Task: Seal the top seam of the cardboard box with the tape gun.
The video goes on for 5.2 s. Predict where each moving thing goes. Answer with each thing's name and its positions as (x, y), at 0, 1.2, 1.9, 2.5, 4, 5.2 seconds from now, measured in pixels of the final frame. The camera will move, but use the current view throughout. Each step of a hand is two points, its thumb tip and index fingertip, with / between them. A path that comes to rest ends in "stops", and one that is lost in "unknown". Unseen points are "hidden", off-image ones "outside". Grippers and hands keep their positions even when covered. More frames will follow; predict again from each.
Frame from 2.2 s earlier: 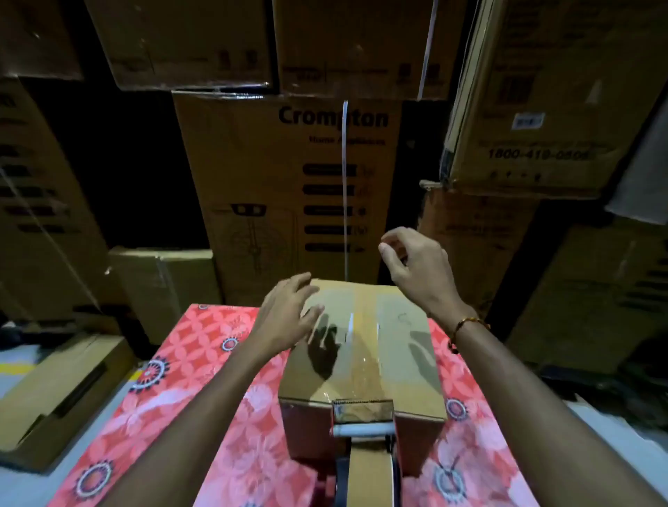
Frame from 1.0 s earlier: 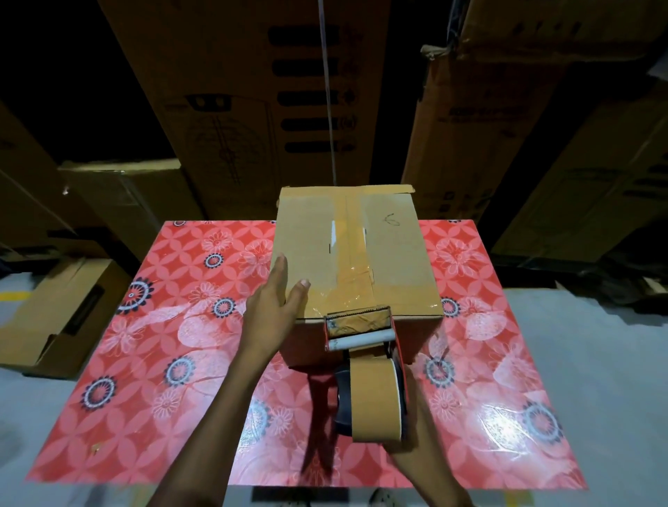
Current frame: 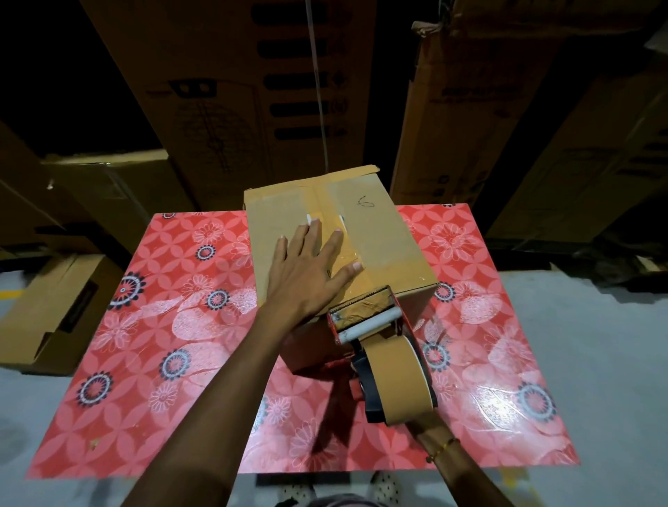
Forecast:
red and black tape gun with brown tape roll: hidden hidden (403, 365) (398, 373) (390, 366) (396, 398)

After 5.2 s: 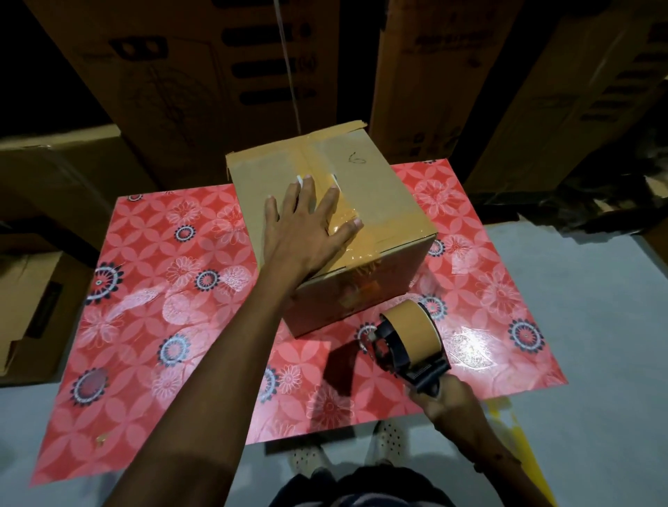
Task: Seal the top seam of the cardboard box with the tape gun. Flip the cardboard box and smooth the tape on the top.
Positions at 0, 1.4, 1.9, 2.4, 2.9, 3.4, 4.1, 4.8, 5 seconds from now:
small taped cardboard box: (328, 225) (322, 213) (322, 213) (322, 213) (322, 213) (322, 213) (322, 213) (332, 282) (342, 334)
red and black tape gun with brown tape roll: (410, 347) (469, 314) (481, 301) (484, 285) (480, 282) (477, 283) (480, 289) stops
left hand: (355, 218)/(334, 185) (401, 333)/(391, 321) (412, 317)/(419, 318) (418, 281)/(420, 278) (413, 283)/(413, 278) (398, 296)/(403, 289) (268, 283)/(234, 274) (296, 306)/(243, 283) (302, 384)/(253, 350)
right hand: (407, 396)/(429, 406) (455, 352)/(468, 359) (473, 321)/(492, 335) (482, 303)/(492, 320) (483, 306)/(506, 322) (486, 309)/(498, 309) (388, 255)/(404, 209) (390, 282)/(403, 246) (413, 348)/(425, 298)

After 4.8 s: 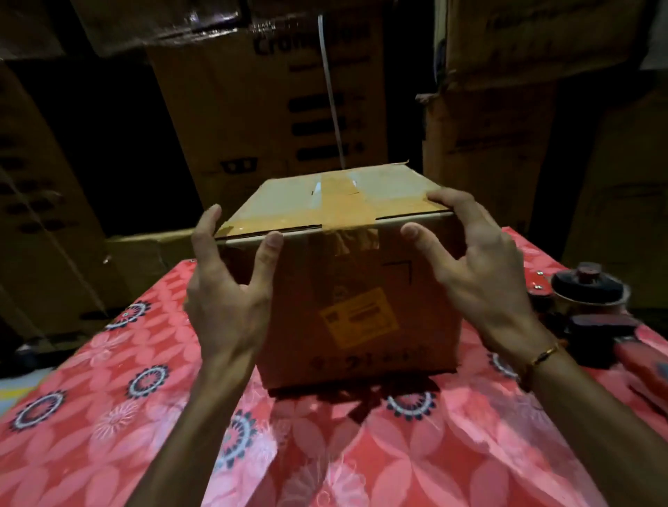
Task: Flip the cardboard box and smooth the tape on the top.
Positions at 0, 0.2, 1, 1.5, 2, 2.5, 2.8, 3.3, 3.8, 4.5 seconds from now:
small taped cardboard box: (344, 274) (345, 323) (355, 337) (351, 329) (352, 329) (351, 331) (352, 330) (353, 328) (349, 326) (351, 321)
left hand: (273, 234)/(219, 205) (235, 287)/(192, 250) (305, 298)/(283, 255) (300, 283)/(289, 251) (299, 283)/(287, 251) (297, 282)/(286, 250) (296, 282)/(286, 251) (342, 326)/(282, 252) (351, 313)/(350, 223) (346, 310)/(329, 211)
right hand: (410, 228)/(427, 193) (438, 265)/(455, 209) (396, 273)/(414, 247) (386, 324)/(415, 247) (366, 310)/(386, 248) (335, 288)/(376, 258) (339, 331)/(372, 258) (388, 320)/(395, 231) (369, 322)/(343, 237) (343, 304)/(330, 221)

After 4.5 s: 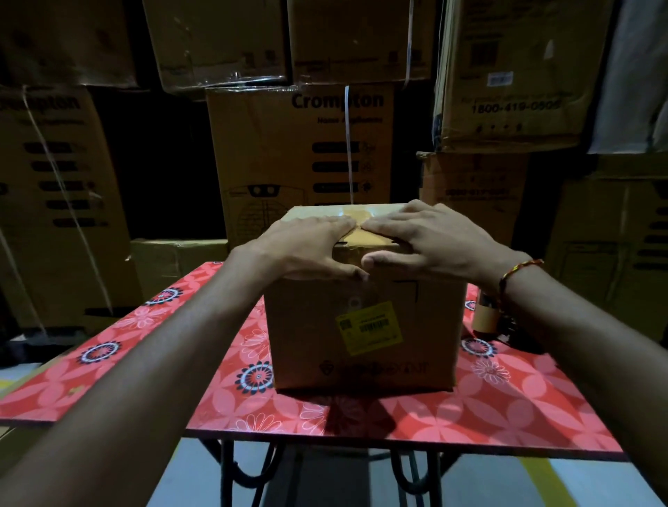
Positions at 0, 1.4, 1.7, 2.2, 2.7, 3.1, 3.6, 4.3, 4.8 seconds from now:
small taped cardboard box: (362, 295) (359, 295) (353, 293) (356, 294) (356, 294) (357, 295) (361, 294) (248, 293) (166, 291)
left hand: (366, 271)/(357, 215) (324, 279)/(309, 220) (324, 276)/(309, 218) (323, 277)/(308, 220) (323, 279)/(309, 219) (323, 278)/(308, 218) (328, 273)/(303, 211) (202, 277)/(162, 271) (150, 329)/(88, 327)
right hand: (369, 258)/(359, 219) (358, 245)/(361, 228) (337, 253)/(365, 237) (352, 226)/(367, 226) (365, 262)/(379, 221) (356, 251)/(374, 229) (411, 271)/(437, 213) (320, 294)/(346, 239) (265, 334)/(271, 298)

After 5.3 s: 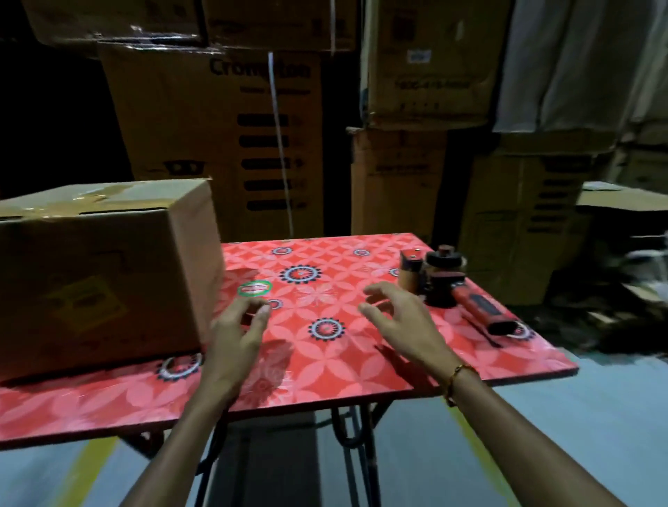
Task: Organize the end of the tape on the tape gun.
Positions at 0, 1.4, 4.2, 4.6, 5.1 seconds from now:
red and black tape gun with brown tape roll: (447, 284) (322, 284) (321, 292) stops
left hand: (265, 309)/(270, 310) (317, 307)/(296, 275) (315, 233)/(323, 236) (313, 235)/(317, 241) (311, 232)/(315, 241)
right hand: (360, 305)/(362, 294) (327, 321)/(339, 336) (332, 239)/(334, 240) (343, 223)/(341, 226) (336, 245)/(334, 245)

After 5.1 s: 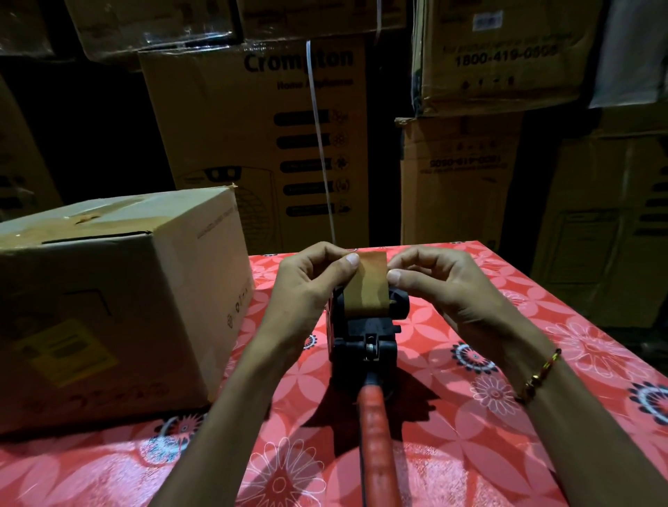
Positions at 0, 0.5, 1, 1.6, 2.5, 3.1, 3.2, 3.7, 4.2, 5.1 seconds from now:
red and black tape gun with brown tape roll: (365, 337) (366, 336) (364, 338) (366, 340) (367, 341) (367, 353) (365, 356) (364, 355) (364, 350) (370, 358)
left hand: (354, 258)/(359, 270) (354, 259)/(362, 273) (326, 275)/(328, 275) (345, 286)/(345, 289) (359, 285)/(353, 290) (356, 294)/(355, 295) (360, 304)/(362, 295) (337, 320)/(356, 278) (343, 320)/(355, 271) (342, 283)/(347, 289)
right hand: (391, 278)/(387, 277) (384, 279)/(387, 287) (380, 279)/(387, 287) (381, 279)/(386, 287) (392, 286)/(392, 275) (367, 278)/(371, 280) (368, 279)/(373, 284) (367, 275)/(373, 271) (366, 265)/(370, 262) (384, 267)/(383, 255)

